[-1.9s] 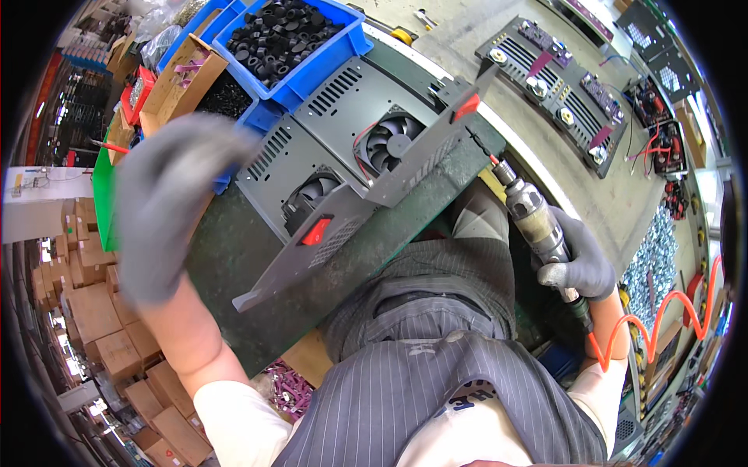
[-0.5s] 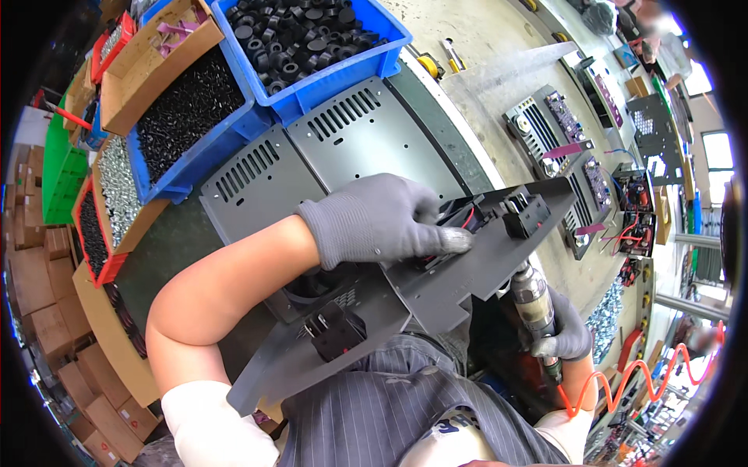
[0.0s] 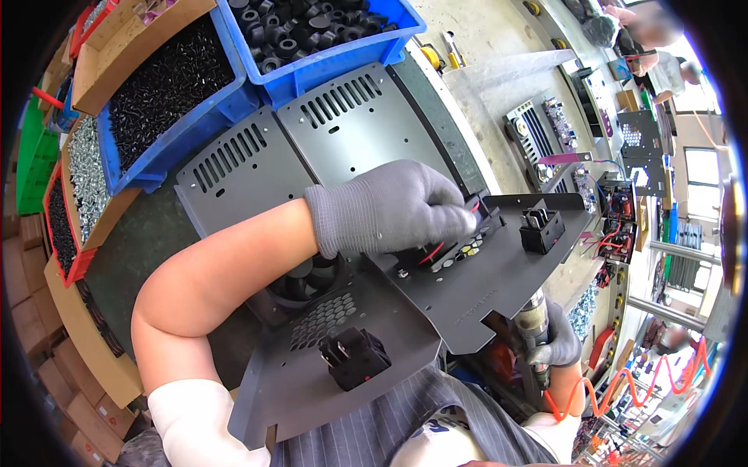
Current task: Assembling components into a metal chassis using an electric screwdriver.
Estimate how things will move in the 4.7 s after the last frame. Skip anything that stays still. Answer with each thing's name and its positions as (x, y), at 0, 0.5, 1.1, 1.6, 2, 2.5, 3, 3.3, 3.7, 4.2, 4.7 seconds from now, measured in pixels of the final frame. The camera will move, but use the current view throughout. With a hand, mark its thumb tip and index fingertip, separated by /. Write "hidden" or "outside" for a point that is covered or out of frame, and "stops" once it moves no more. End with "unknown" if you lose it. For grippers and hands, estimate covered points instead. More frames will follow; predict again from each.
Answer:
power screwdriver with orange coiled hose: (534, 325) (529, 303) (470, 321) (509, 358) (484, 374) (474, 377) (502, 355) (462, 351) (462, 351) (462, 353) (479, 363)
gray L-shaped metal chassis with red switch: (427, 216) (427, 216) (427, 216) (427, 216) (427, 216) (427, 216) (448, 225) (403, 206) (407, 205) (467, 258) (507, 272)
black cooling fan with red wire: (450, 239) (459, 250) (462, 262) (462, 262) hidden hidden hidden hidden hidden hidden hidden
left hand: (467, 225)/(448, 224) (476, 239)/(454, 231) (373, 136)/(375, 115) (330, 156)/(359, 145) (430, 194)/(433, 210) (508, 299)/(443, 263) (412, 243)/(407, 224) (349, 217)/(354, 197) (332, 222)/(340, 198) (382, 238)/(394, 207) (333, 148)/(348, 150)
right hand: (534, 364)/(515, 300) (522, 354)/(522, 287) (474, 362)/(458, 310) (509, 419)/(486, 341) (476, 436)/(460, 358) (473, 438)/(448, 363) (502, 407)/(483, 336) (468, 399)/(452, 334) (464, 396)/(449, 344) (463, 399)/(449, 352) (472, 415)/(467, 349)

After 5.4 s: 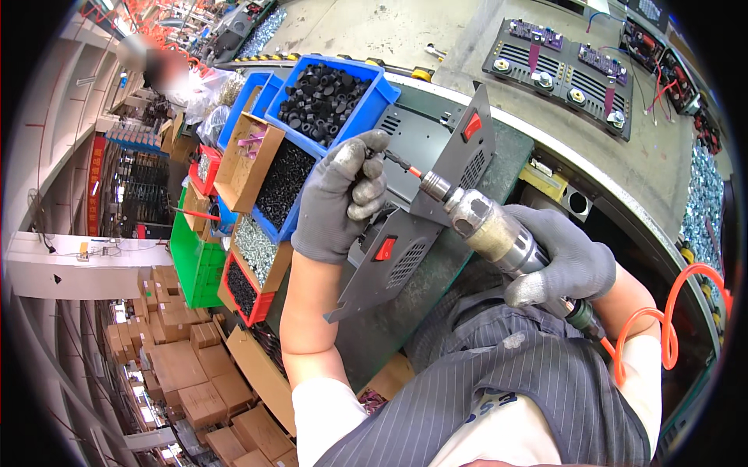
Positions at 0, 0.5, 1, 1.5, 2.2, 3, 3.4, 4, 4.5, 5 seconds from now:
power screwdriver with orange coiled hose: (497, 237) (492, 242) (546, 268) (525, 260) (557, 251) (507, 232) (501, 236) (527, 245) (559, 227) (554, 223)
gray L-shaped metal chassis with red switch: (444, 152) (444, 152) (444, 152) (441, 165) (449, 152) (449, 152) (449, 152) (449, 152) (436, 167) (426, 174)
left hand: (350, 144)/(384, 138) (368, 147)/(392, 150) (391, 150)/(405, 162) (423, 210)/(435, 189) (379, 157)/(396, 146) (362, 139)/(393, 109) (383, 143)/(409, 116) (416, 150)/(449, 131) (457, 175)/(463, 164) (455, 176)/(461, 171)
right hand: (510, 306)/(484, 231) (504, 309)/(480, 232) (557, 327)/(533, 257) (531, 293)/(523, 260) (562, 296)/(552, 244) (526, 299)/(494, 229) (514, 304)/(489, 231) (554, 305)/(508, 238) (563, 264)/(555, 224) (556, 256)/(547, 219)

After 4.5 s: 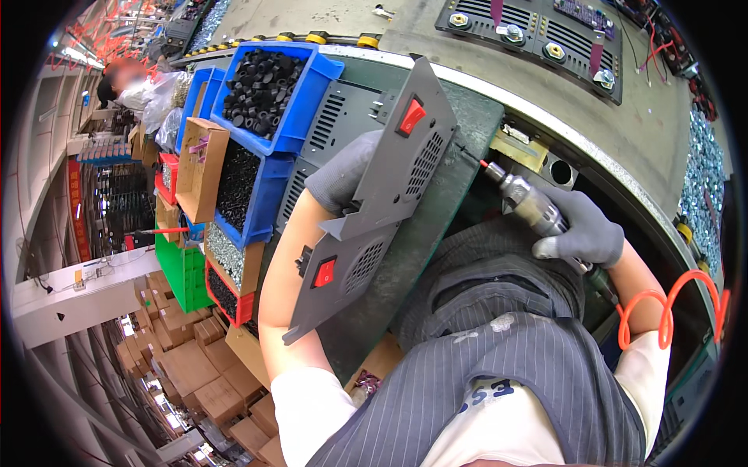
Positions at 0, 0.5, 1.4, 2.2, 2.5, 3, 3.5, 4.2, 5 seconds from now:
power screwdriver with orange coiled hose: (538, 210) (532, 203) (516, 232) (474, 316) (486, 319) (490, 320) (499, 318) (498, 252) (500, 243)
gray L-shaped metal chassis with red switch: (392, 146) (383, 152) (400, 133) (418, 125) stops
gray L-shaped metal chassis with red switch: (333, 266) (333, 266) (340, 242) stops
black cooling fan with red wire: (339, 220) (339, 220) (339, 220) (339, 220) (339, 220) (339, 220) (345, 221) (353, 222) (342, 249)
left hand: (411, 159)/(420, 143) (412, 157)/(420, 148) (333, 278)/(338, 267) (377, 295)/(387, 282) (380, 294)/(400, 281) (392, 288)/(406, 271) (409, 283)/(419, 264) (337, 237)/(329, 239) (363, 253)/(354, 249)
right hand: (542, 256)/(534, 204) (535, 244)/(525, 197) (523, 274)/(507, 230) (486, 367)/(472, 305) (499, 367)/(480, 315) (509, 364)/(480, 309) (515, 362)/(490, 312) (512, 316)/(494, 237) (522, 307)/(502, 237)

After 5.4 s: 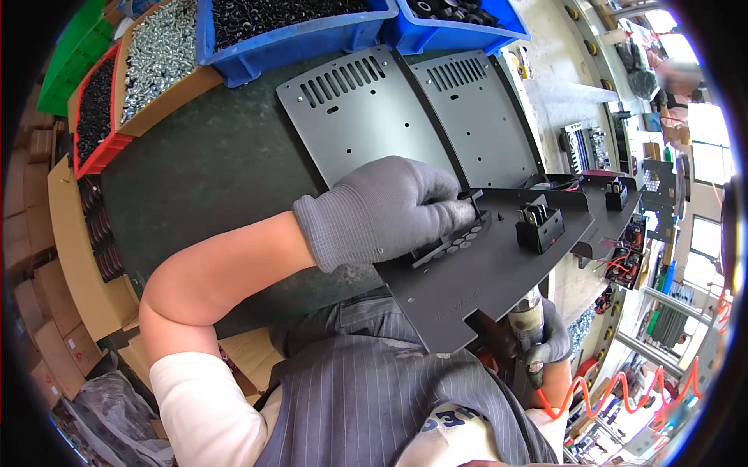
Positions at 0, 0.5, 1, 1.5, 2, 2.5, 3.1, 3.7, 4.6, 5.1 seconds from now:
power screwdriver with orange coiled hose: (528, 323) (526, 320) (492, 321) (425, 343) (436, 349) (452, 324) (433, 319) (432, 316) (432, 339) (432, 352)
gray L-shaped metal chassis with red switch: (427, 222) (427, 222) (427, 222) (427, 222) (427, 222) (407, 187) (401, 195) (392, 195) (422, 190) (422, 190)
black cooling fan with red wire: (450, 231) (459, 236) (448, 251) (448, 251) hidden hidden hidden hidden hidden hidden
left hand: (466, 220)/(440, 219) (482, 223)/(449, 223) (300, 190)/(327, 177) (333, 263)/(360, 260) (357, 283)/(370, 275) (377, 250)/(358, 229) (369, 250)/(367, 228) (372, 255)/(369, 232) (311, 260)/(329, 255) (326, 272)/(346, 275)
right hand: (533, 363)/(510, 308) (524, 357)/(513, 296) (495, 367)/(478, 308) (432, 392)/(409, 329) (445, 392)/(418, 342) (450, 363)/(438, 312) (433, 357)/(423, 311) (430, 352)/(423, 308) (435, 389)/(416, 327) (439, 398)/(415, 338)

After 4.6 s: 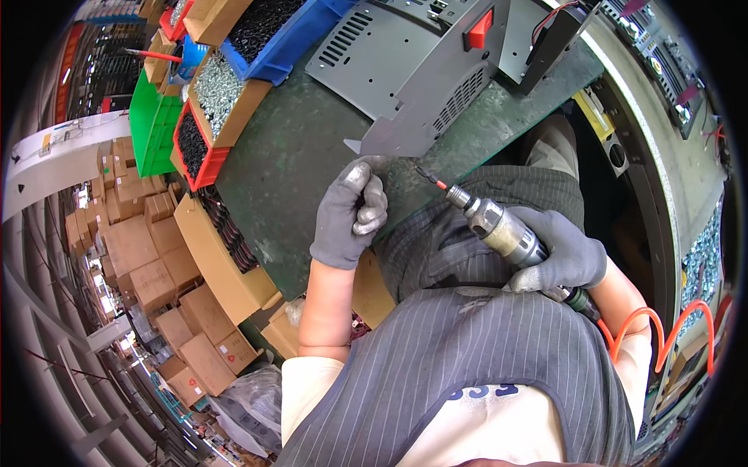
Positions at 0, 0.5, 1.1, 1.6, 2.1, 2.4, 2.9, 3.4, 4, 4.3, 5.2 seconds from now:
power screwdriver with orange coiled hose: (510, 235) (506, 243) (513, 253) (505, 249) (526, 226) (518, 225) (524, 236) (528, 245) (533, 243) (539, 193) (540, 190)
left hand: (363, 172)/(379, 165) (376, 178)/(404, 181) (420, 178)/(423, 192) (412, 174)/(413, 194) (349, 112)/(366, 105) (376, 114)/(385, 103) (364, 176)/(390, 174) (415, 154)/(439, 155) (456, 147)/(468, 155) (405, 170)/(394, 154) (381, 25)/(383, 9)
right hand: (518, 296)/(495, 227) (519, 307)/(491, 236) (532, 315)/(503, 256) (523, 309)/(505, 239) (539, 299)/(523, 220) (524, 289)/(508, 218) (526, 300)/(515, 223) (539, 303)/(518, 229) (553, 294)/(529, 234) (549, 241)/(536, 189) (547, 234)/(538, 174)

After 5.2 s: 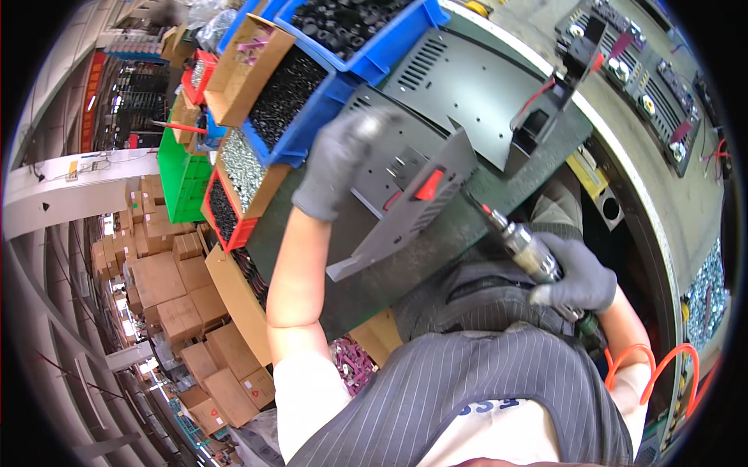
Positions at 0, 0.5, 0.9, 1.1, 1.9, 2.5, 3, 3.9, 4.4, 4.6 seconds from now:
power screwdriver with orange coiled hose: (534, 257) (578, 278) (636, 269) (633, 232) (637, 269) stops
gray L-shaped metal chassis with red switch: (503, 103) (503, 103) (503, 103) (503, 103) (367, 104) (419, 163) stops
gray L-shaped metal chassis with red switch: (397, 193) (397, 193) (397, 193) (397, 193) (265, 312) (278, 283) (285, 289) (297, 307) (300, 298) (300, 298)
black cooling fan with red wire: (532, 131) (532, 131) (532, 131) (532, 131) (389, 150) (362, 161) (362, 161) hidden hidden hidden
black cooling fan with red wire: (395, 201) (395, 201) (395, 201) (395, 201) (241, 310) (247, 299) (248, 301) (256, 324) hidden hidden
black vented panel with purple circuit board: (664, 117) (664, 117) (664, 117) (664, 117) (664, 117) (664, 117) (702, 157) (308, 200) (298, 210) (298, 210)
left hand: (380, 130)/(383, 107) (331, 104)/(295, 86) (327, 119)/(294, 96) (324, 193)/(306, 160) (242, 299)/(251, 271) (278, 294)/(274, 281) (281, 293)/(274, 280) (322, 307)/(305, 293) (314, 295)/(282, 268) (258, 273)/(221, 240)
right hand: (532, 303)/(530, 245) (574, 319)/(574, 270) (633, 254)/(626, 259) (649, 224)/(625, 224) (459, 148)/(456, 66) unknown

